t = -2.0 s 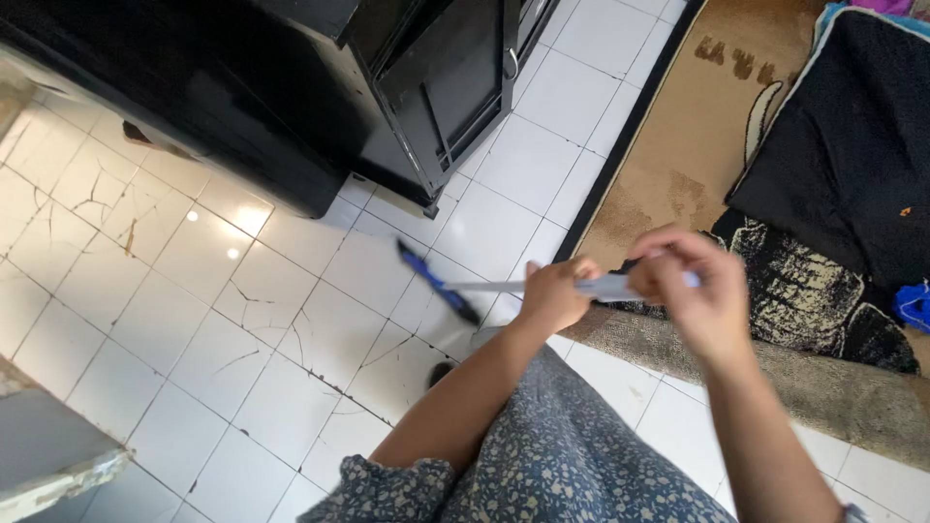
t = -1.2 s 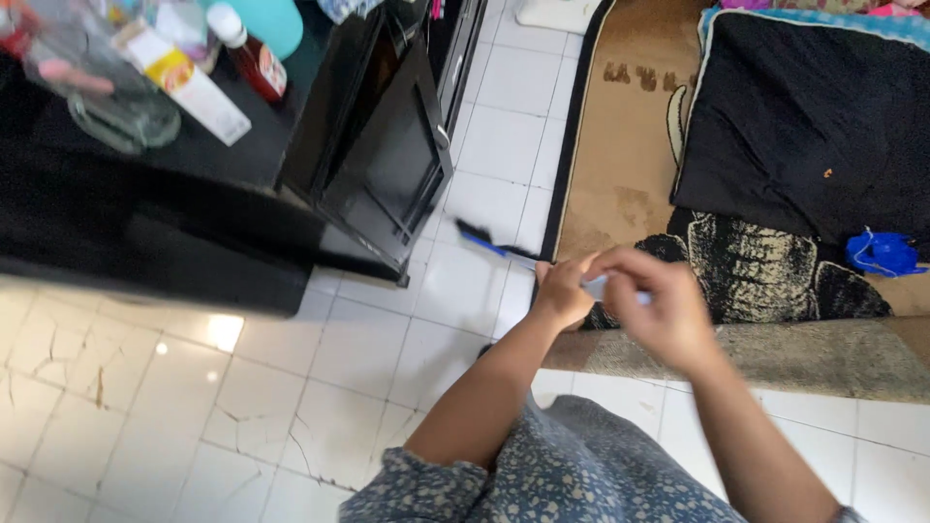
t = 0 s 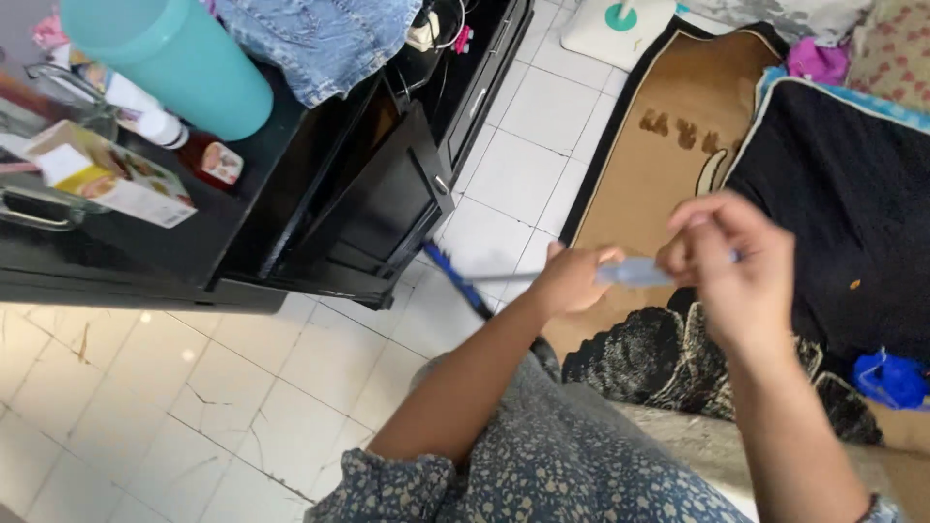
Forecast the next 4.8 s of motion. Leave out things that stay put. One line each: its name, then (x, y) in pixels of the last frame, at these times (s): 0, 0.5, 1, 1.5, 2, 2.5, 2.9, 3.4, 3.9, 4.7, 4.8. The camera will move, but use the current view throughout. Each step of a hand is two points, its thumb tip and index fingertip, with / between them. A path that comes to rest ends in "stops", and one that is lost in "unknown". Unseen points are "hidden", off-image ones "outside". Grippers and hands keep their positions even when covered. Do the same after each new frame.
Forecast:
blue broom with black bristles: (526, 276) (561, 218) (556, 239) (518, 277) (597, 213) (722, 94) (670, 133) (680, 76) (684, 39) (603, 140) (606, 123)
left hand: (607, 281)/(624, 274) (619, 243)/(625, 220) (616, 253)/(627, 236) (578, 292)/(580, 274) (640, 220)/(647, 208) (756, 136)/(759, 120) (708, 152)/(705, 142) (714, 97)/(713, 85) (734, 26)/(729, 20) (629, 121)/(630, 109) (643, 100)/(641, 81)
right hand: (693, 218)/(670, 222) (652, 176)/(634, 186) (686, 178)/(670, 188) (619, 240)/(608, 243) (705, 147)/(691, 154) (874, 9)/(859, 18) (791, 61)/(777, 69) (799, 3)/(788, 10) outside (668, 21)/(664, 23) outside

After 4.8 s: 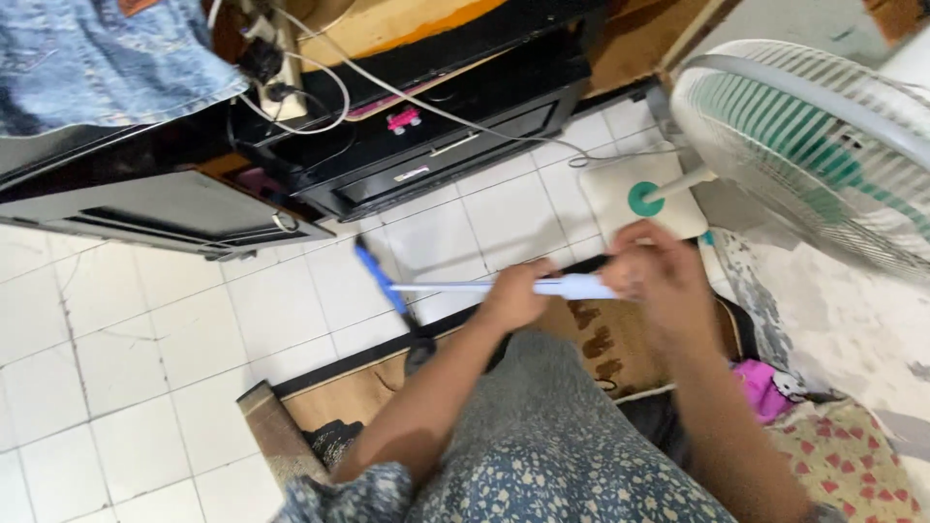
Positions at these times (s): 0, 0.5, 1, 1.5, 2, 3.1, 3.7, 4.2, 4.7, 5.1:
blue broom with black bristles: (474, 288) (356, 307) (289, 339) (215, 360) (73, 314) outside outside outside outside outside
left hand: (540, 299)/(560, 282) (433, 315)/(433, 302) (374, 345)/(379, 332) (323, 360)/(323, 346) (193, 297)/(188, 289) (74, 232)/(84, 217) (19, 189)/(19, 174) outside outside outside
right hand: (624, 262)/(616, 246) (444, 292)/(436, 296) (385, 318)/(372, 324) (278, 345)/(271, 357) (144, 288)/(127, 293) outside outside outside outside outside

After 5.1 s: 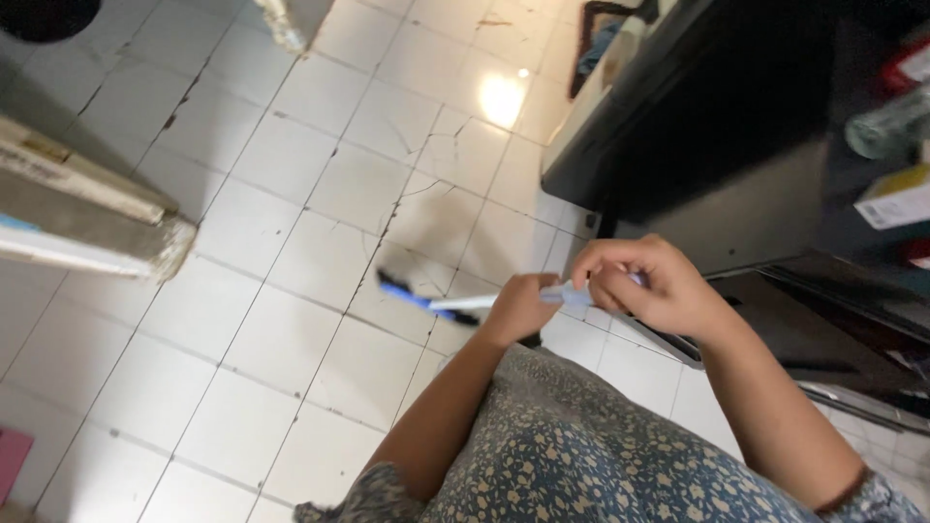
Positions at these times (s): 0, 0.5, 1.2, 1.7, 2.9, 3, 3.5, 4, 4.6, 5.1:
blue broom with black bristles: (484, 302) (500, 268) (484, 290) (511, 154) (482, 241) (472, 282) (443, 330) (387, 404) (382, 424) (406, 430)
left hand: (561, 301)/(559, 282) (562, 263)/(563, 247) (529, 286)/(528, 280) (579, 160)/(561, 164) (543, 231)/(536, 221) (528, 270)/(522, 258) (521, 306)/(520, 300) (460, 383)/(460, 369) (453, 397)/(459, 380) (487, 404)/(493, 393)
right hand: (591, 272)/(576, 289) (596, 231)/(584, 232) (563, 229)/(563, 246) (597, 144)/(585, 158) (564, 152)/(561, 174) (555, 200)/(546, 213) (542, 247)/(531, 269) (463, 361)/(450, 379) (459, 375)/(445, 396) (524, 398)/(495, 409)

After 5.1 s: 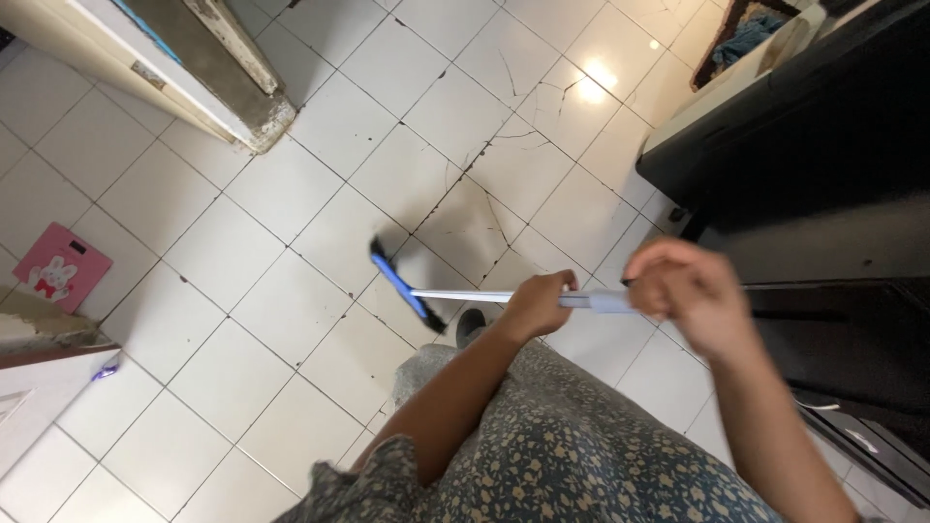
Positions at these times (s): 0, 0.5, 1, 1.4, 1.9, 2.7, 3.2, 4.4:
blue broom with black bristles: (497, 296) (482, 301) (484, 305) (505, 318) (554, 327) (496, 374) (497, 407) (265, 483)
left hand: (567, 299)/(573, 292) (553, 306)/(547, 305) (531, 323)/(539, 313) (546, 351)/(556, 339) (600, 352)/(607, 344) (536, 403)/(544, 392) (545, 439)/(555, 423) (337, 493)/(353, 483)
right hand: (658, 274)/(630, 276) (634, 294)/(615, 305) (622, 318)/(602, 325) (631, 352)/(613, 349) (706, 359)/(687, 360) (615, 428)/(597, 430) (625, 477)/(598, 480) outside

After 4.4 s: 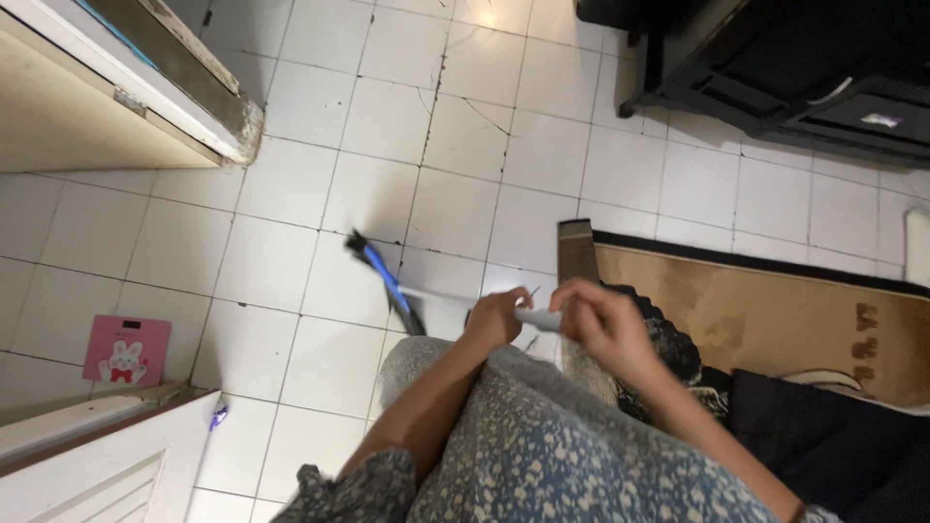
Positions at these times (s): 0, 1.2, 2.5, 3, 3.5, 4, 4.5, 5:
blue broom with black bristles: (465, 304) (292, 408) (264, 263) (268, 344) (235, 312) (310, 376) (263, 354) (297, 399)
left hand: (516, 319)/(525, 305) (366, 398)/(375, 396) (338, 312)/(347, 298) (348, 407)/(354, 406) (302, 355)/(321, 345) (319, 451)/(354, 458) (282, 424)/(298, 413) (319, 479)/(352, 473)
right hand: (577, 310)/(553, 318) (362, 435)/(339, 448) (277, 319)/(260, 322) (348, 450)/(318, 442) (277, 377)/(256, 376) outside (254, 499)/(247, 488) outside

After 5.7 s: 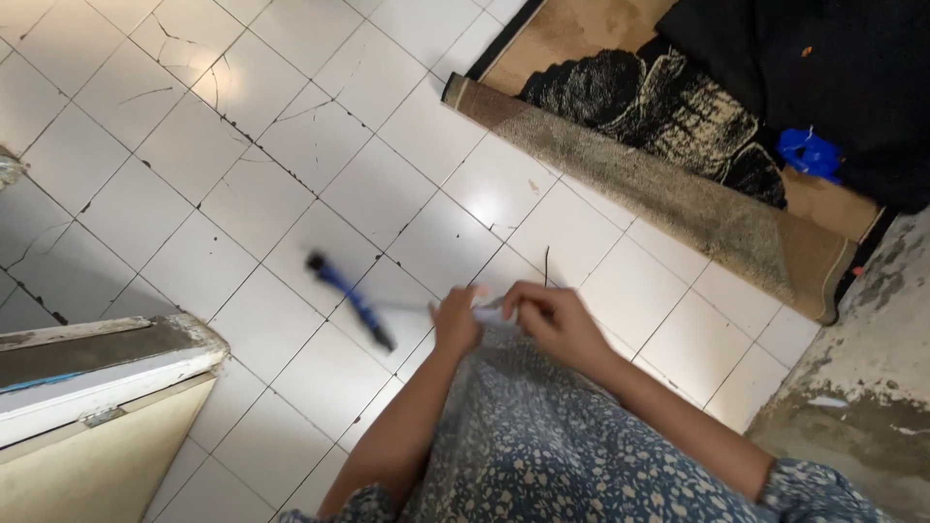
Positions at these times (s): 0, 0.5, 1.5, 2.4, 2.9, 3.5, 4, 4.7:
blue broom with black bristles: (426, 308) (491, 294) (503, 299) (567, 229) (703, 249) (693, 229) (732, 252) (686, 216)
left hand: (478, 315)/(486, 294) (566, 325)/(572, 310) (553, 346)/(569, 319) (611, 274)/(616, 233) (753, 289)/(771, 266) (707, 284)/(727, 271) (783, 307)/(784, 296) (688, 265)/(718, 247)
right hand: (524, 308)/(508, 320) (650, 327)/(624, 333) (599, 365)/(573, 364) (647, 268)/(642, 263) (886, 269)/(892, 255) (836, 259)/(833, 250) outside (828, 246)/(819, 235)

